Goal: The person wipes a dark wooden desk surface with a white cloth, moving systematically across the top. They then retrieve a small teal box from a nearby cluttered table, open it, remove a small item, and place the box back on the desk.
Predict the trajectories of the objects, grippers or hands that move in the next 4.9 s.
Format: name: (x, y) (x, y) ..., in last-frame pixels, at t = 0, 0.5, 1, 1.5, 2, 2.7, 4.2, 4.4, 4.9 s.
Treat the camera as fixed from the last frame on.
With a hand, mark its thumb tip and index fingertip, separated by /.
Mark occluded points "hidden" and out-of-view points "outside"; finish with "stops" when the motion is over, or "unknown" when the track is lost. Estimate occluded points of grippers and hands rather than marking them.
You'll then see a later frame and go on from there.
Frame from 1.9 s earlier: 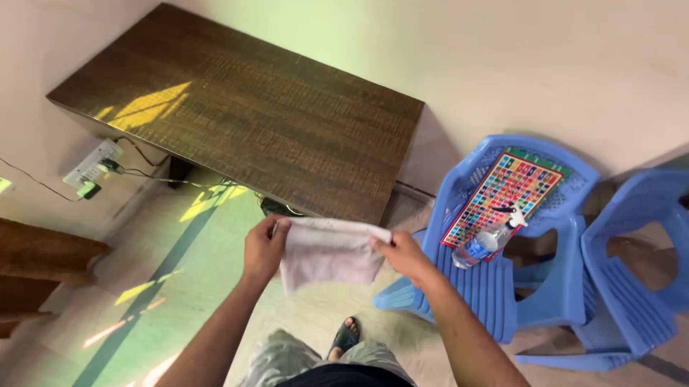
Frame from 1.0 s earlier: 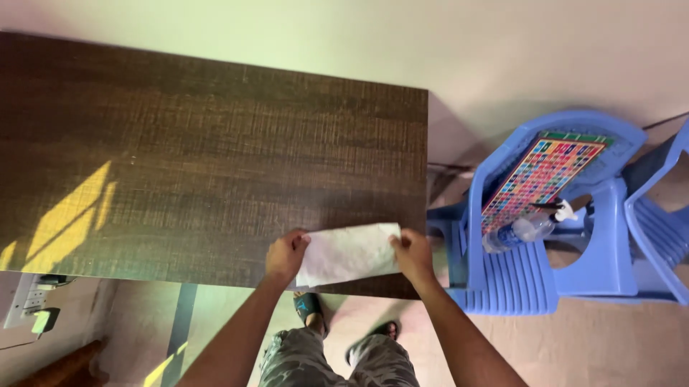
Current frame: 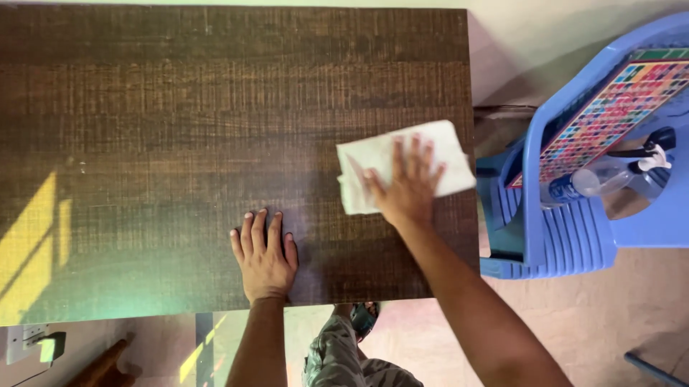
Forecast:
white cloth: (405, 166) (431, 251) (364, 209) (445, 220) (362, 256) (349, 148) (421, 58) (327, 62) (317, 126)
left hand: (290, 235)/(279, 213) (283, 237)/(281, 216) (284, 240)/(280, 218) (283, 237)/(280, 215) (282, 237)/(279, 215) (280, 173)/(270, 150) stops
right hand: (369, 174)/(397, 138) (396, 262)/(421, 225) (337, 219)/(346, 193) (422, 227)/(444, 201) (333, 274)/(334, 238) (326, 161)/(333, 131) (393, 64)/(418, 38) (299, 77)/(306, 42) (296, 153)/(287, 120)

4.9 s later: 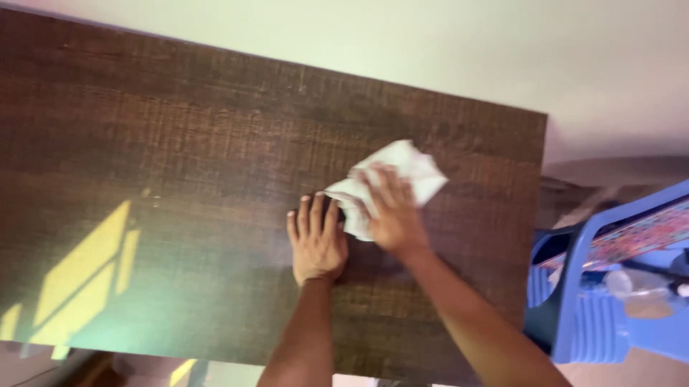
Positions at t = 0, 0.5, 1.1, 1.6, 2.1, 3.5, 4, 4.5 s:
white cloth: (388, 187) (334, 167) (358, 241) (235, 314) (358, 268) (194, 176) (282, 98) (130, 105)
left hand: (340, 225)/(335, 200) (276, 249)/(260, 220) (151, 304)/(137, 274) (148, 300)/(144, 273) (148, 298)/(143, 270) (106, 177)/(94, 151) (102, 175)/(91, 151) (105, 177)/(95, 158)
right hand: (360, 208)/(359, 176) (298, 178)/(319, 147) (323, 247)/(351, 214) (202, 337)/(204, 299) (322, 266)/(354, 239) (165, 195)/(176, 155) (251, 87)/(292, 75) (104, 128)/(104, 91)

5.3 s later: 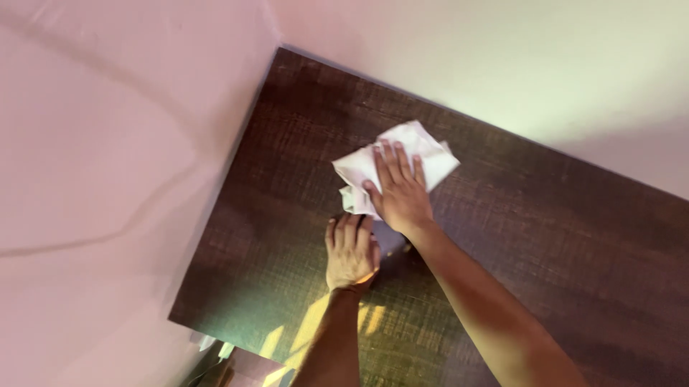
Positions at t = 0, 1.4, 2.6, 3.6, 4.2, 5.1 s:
white cloth: (394, 167) (286, 97) (397, 99) (235, 312) (411, 366) (350, 247)
left hand: (375, 239)/(372, 216) (274, 246)/(257, 227) (268, 243)/(256, 225) (225, 364)/(217, 351) (313, 302)/(294, 276) (316, 291)/(301, 263)
right hand: (364, 185)/(376, 151) (264, 119)/(264, 79) (368, 125)/(382, 103) (232, 352)/(203, 320) outside/(393, 352) (374, 255)/(352, 217)

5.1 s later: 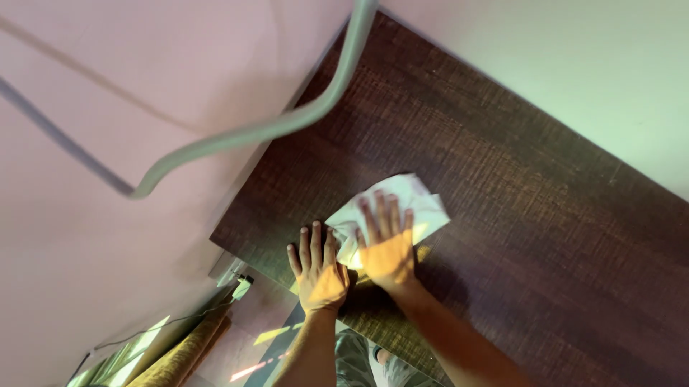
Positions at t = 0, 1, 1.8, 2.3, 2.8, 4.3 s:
white cloth: (388, 218) (458, 213) outside (448, 368) outside (539, 191)
left hand: (339, 258)/(330, 228) (337, 255)/(329, 229) (343, 268)/(346, 248) (376, 315)/(385, 293) (458, 274)/(462, 252) (466, 227)/(467, 205)
right hand: (409, 229)/(395, 191) (428, 232)/(444, 206) outside/(545, 372) outside/(434, 357) outside (513, 200)/(530, 174)

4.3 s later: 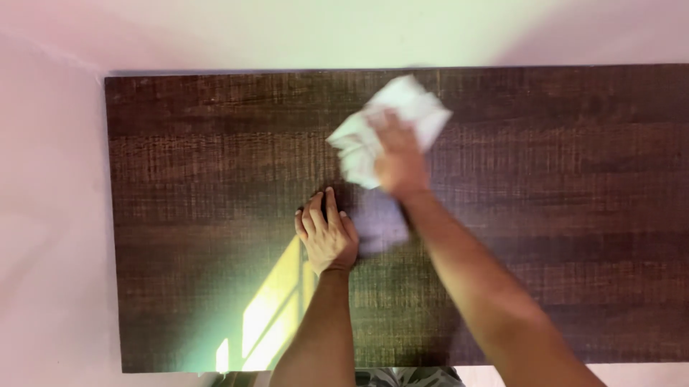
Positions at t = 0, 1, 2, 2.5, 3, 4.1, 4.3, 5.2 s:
white cloth: (389, 129) (399, 112) (553, 187) (582, 199) (650, 121) (676, 70) (579, 88) (549, 233)
left hand: (341, 212)/(331, 190) (340, 212)/(335, 194) (337, 211)/(337, 192) (494, 156)/(495, 136) (496, 154)/(503, 134) (508, 146)/(506, 132) (507, 147)/(508, 133) (502, 168)/(507, 151)
right hand: (372, 153)/(371, 119) (389, 138)/(384, 105) (541, 202)/(553, 181) (563, 219)/(577, 187) (615, 140)/(643, 112) (656, 77)/outside (554, 111)/(580, 77) (528, 266)/(555, 225)

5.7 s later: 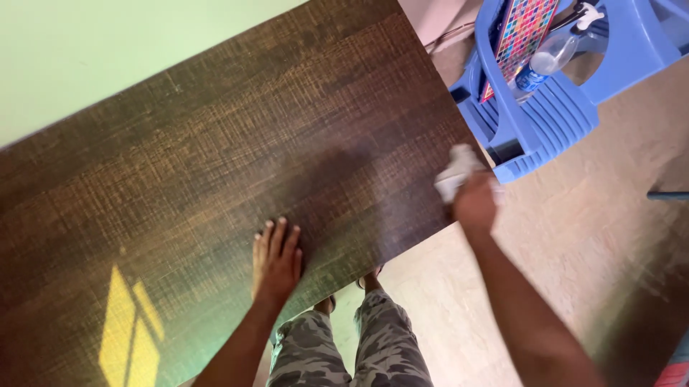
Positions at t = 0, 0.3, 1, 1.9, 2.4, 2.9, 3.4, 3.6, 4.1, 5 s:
white cloth: (465, 176) (395, 208) (342, 210) (267, 218) (145, 240) (7, 286) outside (29, 340) (248, 277) (237, 242)
left hand: (299, 250)/(297, 227) (317, 322)/(321, 300) (258, 355)/(251, 344) (130, 345)/(102, 342) (73, 350)/(62, 334) outside outside outside (168, 303)/(130, 299) (195, 253)/(181, 227)
right hand: (459, 193)/(468, 180) (390, 220)/(400, 202) (349, 212)/(357, 190) (286, 243)/(264, 222) (163, 271)/(141, 239) (43, 296)/outside outside (64, 348)/(15, 353) (259, 299)/(236, 273) (233, 268)/(228, 236)

